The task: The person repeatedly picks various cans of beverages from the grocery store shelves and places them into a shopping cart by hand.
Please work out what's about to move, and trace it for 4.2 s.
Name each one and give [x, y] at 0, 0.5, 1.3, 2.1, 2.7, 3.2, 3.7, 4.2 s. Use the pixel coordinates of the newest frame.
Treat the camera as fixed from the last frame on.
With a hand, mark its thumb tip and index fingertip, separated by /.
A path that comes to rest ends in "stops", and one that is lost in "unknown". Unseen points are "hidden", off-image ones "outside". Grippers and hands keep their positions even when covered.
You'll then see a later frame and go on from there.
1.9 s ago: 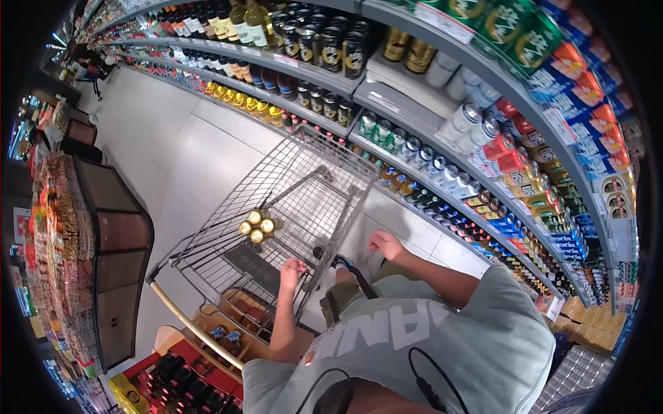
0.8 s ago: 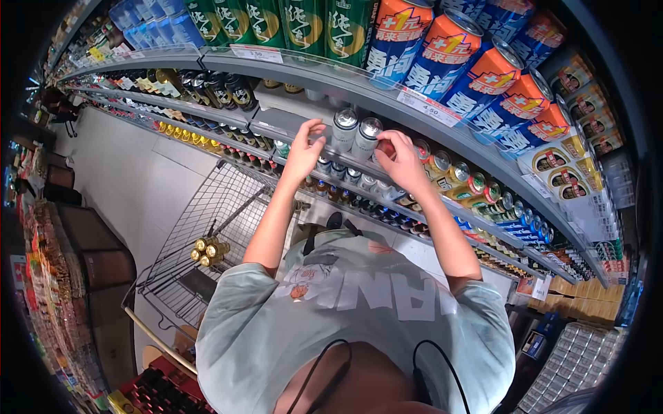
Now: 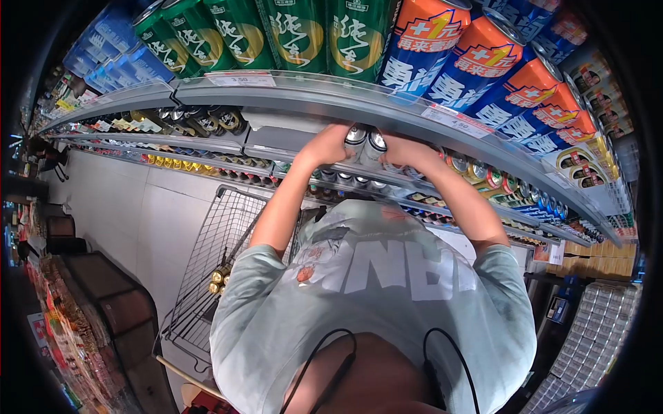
silver beer can: [354, 141] [341, 137] [266, 311] [246, 303] [243, 296] stops
silver beer can: [374, 147] [371, 141] [307, 265] [246, 291] [249, 283] [244, 285] stops
left hand: [354, 155]/[362, 118] [348, 159]/[340, 119] [284, 324]/[244, 325] [248, 308]/[233, 307] [241, 296]/[231, 299] stops
right hand: [382, 161]/[373, 124] [382, 164]/[372, 130] [326, 285]/[299, 274] [247, 299]/[229, 291] [246, 291]/[236, 280] [241, 293]/[233, 280] [243, 294]/[234, 278] [250, 294]/[242, 277]

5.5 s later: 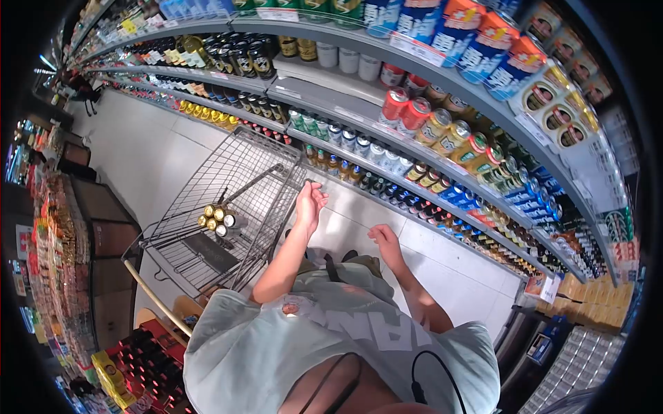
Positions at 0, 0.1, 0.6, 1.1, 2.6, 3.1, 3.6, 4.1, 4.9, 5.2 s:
red beer can: [394, 108] [394, 108] [394, 108] [397, 103] [351, 128] [224, 233] [219, 252] [231, 241] stops
red beer can: [414, 117] [414, 117] [414, 117] [416, 115] [400, 127] [304, 183] [231, 209] [238, 224] [244, 229] [242, 229]
left hand: [306, 182]/[317, 185] [337, 181]/[347, 185] [360, 121]/[367, 127] [402, 111]/[408, 86] [360, 141]/[347, 107] [235, 240]/[210, 223] [225, 257]/[209, 246] [234, 242]/[220, 239] [237, 238]/[227, 239] [236, 238]/[226, 239]
right hand: [373, 231]/[371, 231] [403, 233]/[395, 235] [428, 183]/[425, 181] [418, 112]/[423, 91] [405, 139]/[408, 107] [308, 199]/[298, 165] [232, 214]/[213, 202] [235, 229]/[228, 217] [238, 232]/[237, 220] [237, 232]/[236, 220]

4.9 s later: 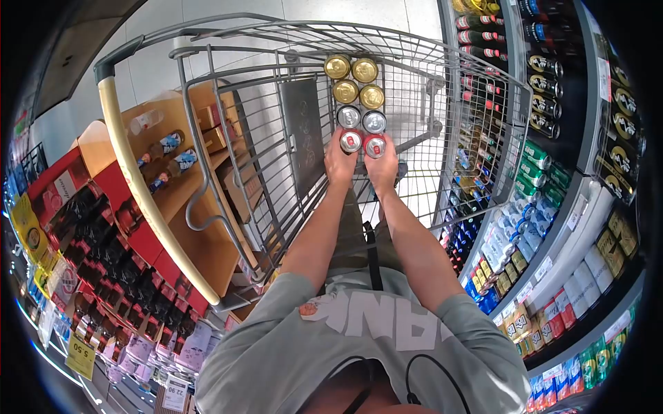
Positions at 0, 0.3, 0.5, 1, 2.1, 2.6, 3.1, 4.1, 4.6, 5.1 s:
left hand: [356, 149]/[339, 129] [356, 148]/[339, 128] [357, 149]/[337, 128] [360, 153]/[337, 131] [337, 162]/[320, 142] [419, 248]/[426, 234] [461, 306]/[472, 300] [531, 329]/[537, 325] [515, 337]/[532, 328] [516, 335]/[531, 328]
right hand: [369, 150]/[385, 134] [367, 148]/[383, 133] [365, 151]/[383, 133] [369, 161]/[400, 140] unknown

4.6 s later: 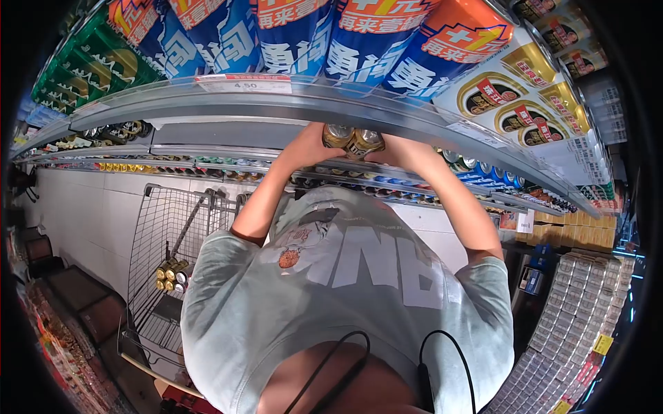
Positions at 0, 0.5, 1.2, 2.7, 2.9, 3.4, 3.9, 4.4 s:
pale gold beer can with silver top: [337, 136] [336, 134] [336, 130] [199, 359] [179, 348] [191, 308] [203, 299] [204, 296]
pale gold beer can with silver top: [365, 142] [361, 141] [360, 139] [229, 339] [190, 335] [179, 294] [203, 285] [208, 284]
left hand: [343, 153]/[336, 115] [342, 152]/[337, 117] [343, 155]/[333, 125] [209, 362]/[193, 366] [187, 351]/[172, 354] [195, 312]/[182, 308] [206, 299]/[194, 299] [206, 296]/[197, 296]
right hand: [370, 152]/[369, 116] [367, 151]/[369, 120] [370, 157]/[361, 115] [243, 351]/[212, 339] [201, 344]/[173, 335] [183, 300]/[170, 288] [206, 289]/[195, 280] [212, 289]/[203, 277]

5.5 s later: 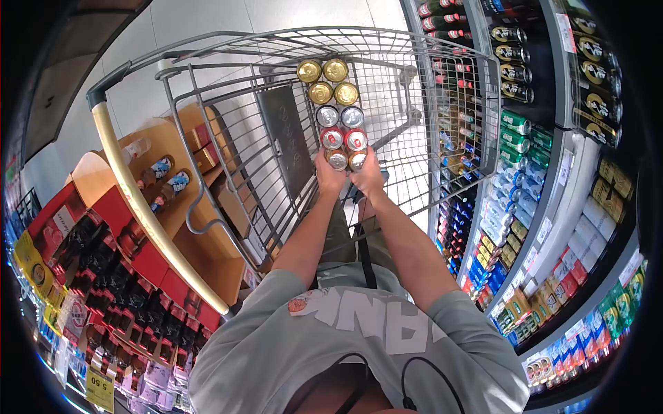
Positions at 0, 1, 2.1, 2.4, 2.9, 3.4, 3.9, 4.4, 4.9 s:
pale gold beer can with silver top: [337, 159] [370, 219] stops
pale gold beer can with silver top: [357, 161] [350, 184] stops
wire shopping cart: [313, 140] [313, 140] [367, 151] [353, 133] [351, 152] [361, 153] [365, 178] [360, 199] [372, 222]
left hand: [344, 166]/[322, 146] [356, 206]/[356, 197] [419, 230]/[427, 215] [398, 220]/[393, 206] [395, 233]/[394, 220] [397, 241]/[388, 236] [397, 253]/[388, 249] [397, 265]/[382, 261] [403, 277]/[391, 272]
right hand: [350, 174]/[370, 146] [405, 259]/[407, 248] [388, 350]/[387, 340] [426, 326]/[428, 317] [459, 266]/[465, 251] [463, 225]/[466, 204] [461, 240]/[466, 219] [453, 256]/[464, 241] [453, 316]/[466, 309]

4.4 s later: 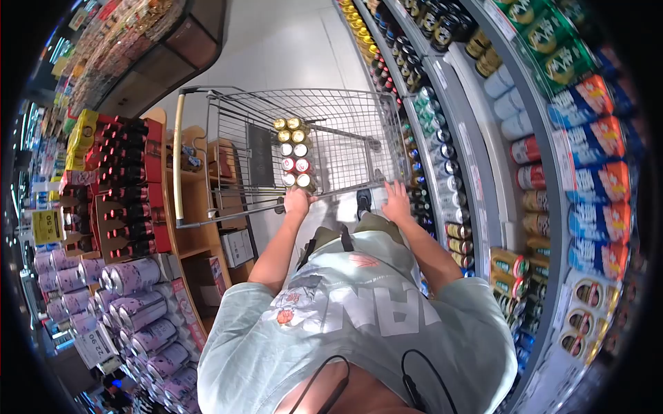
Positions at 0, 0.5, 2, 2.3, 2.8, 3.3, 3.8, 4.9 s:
gold can with green and red top: [509, 262] [509, 262] [510, 263] [511, 262] [510, 259] [512, 255] [405, 207] [336, 169]
wire shopping cart: [292, 150] [303, 175] [327, 219] [325, 221] [324, 229] [320, 236] [301, 222] [287, 194]
left hand: [318, 201]/[306, 198] [328, 220]/[317, 216] [349, 255]/[334, 253] [351, 255]/[335, 252] [322, 260]/[321, 251] [266, 262]/[257, 250] [251, 253]/[235, 244] [244, 253]/[243, 251]
right hand: [384, 204]/[387, 181] [403, 283]/[416, 268] [510, 275]/[530, 259] [510, 274]/[526, 262] [508, 269]/[530, 253] [510, 267]/[529, 246] [411, 224]/[407, 193] [338, 175]/[326, 161]

